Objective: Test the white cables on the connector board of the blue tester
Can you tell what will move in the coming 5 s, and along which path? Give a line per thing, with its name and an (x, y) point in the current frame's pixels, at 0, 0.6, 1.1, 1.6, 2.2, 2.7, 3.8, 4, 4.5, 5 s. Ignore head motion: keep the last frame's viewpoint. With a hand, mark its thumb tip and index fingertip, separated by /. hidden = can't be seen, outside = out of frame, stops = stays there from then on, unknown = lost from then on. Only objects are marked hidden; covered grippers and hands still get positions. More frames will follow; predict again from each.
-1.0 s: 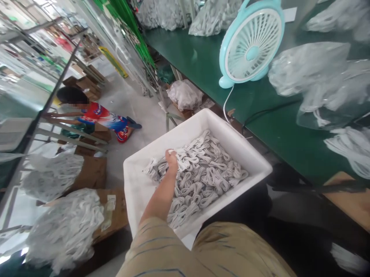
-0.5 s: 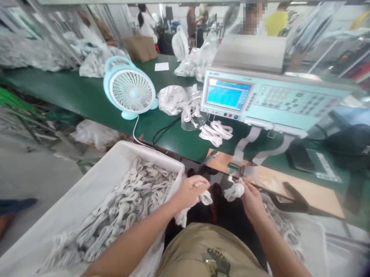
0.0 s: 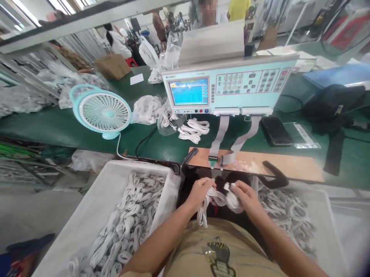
coiled white cable: (217, 197) (231, 200) (222, 199) (217, 204) (222, 188) (220, 185) (220, 186) (220, 186) hidden hidden
coiled white cable: (202, 214) hidden hidden hidden (195, 200) (206, 196) (207, 199) (210, 197) (222, 219) (223, 226)
left hand: (213, 180)/(213, 188) (231, 214)/(230, 194) (217, 186)/(220, 191) (217, 182)/(218, 187) (214, 177)/(215, 184) (213, 171)/(214, 179) (213, 167)/(215, 176) (216, 171)/(217, 178) (226, 182)/(232, 193) (231, 222)/(232, 215)
right hand: (235, 185)/(239, 194) (238, 195)/(236, 183) (229, 200)/(222, 191) (221, 194)/(216, 196) (220, 173)/(220, 177) (220, 172)/(219, 175) (221, 170)/(218, 173) (220, 173)/(220, 179) (244, 220)/(236, 214) (230, 227)/(225, 229)

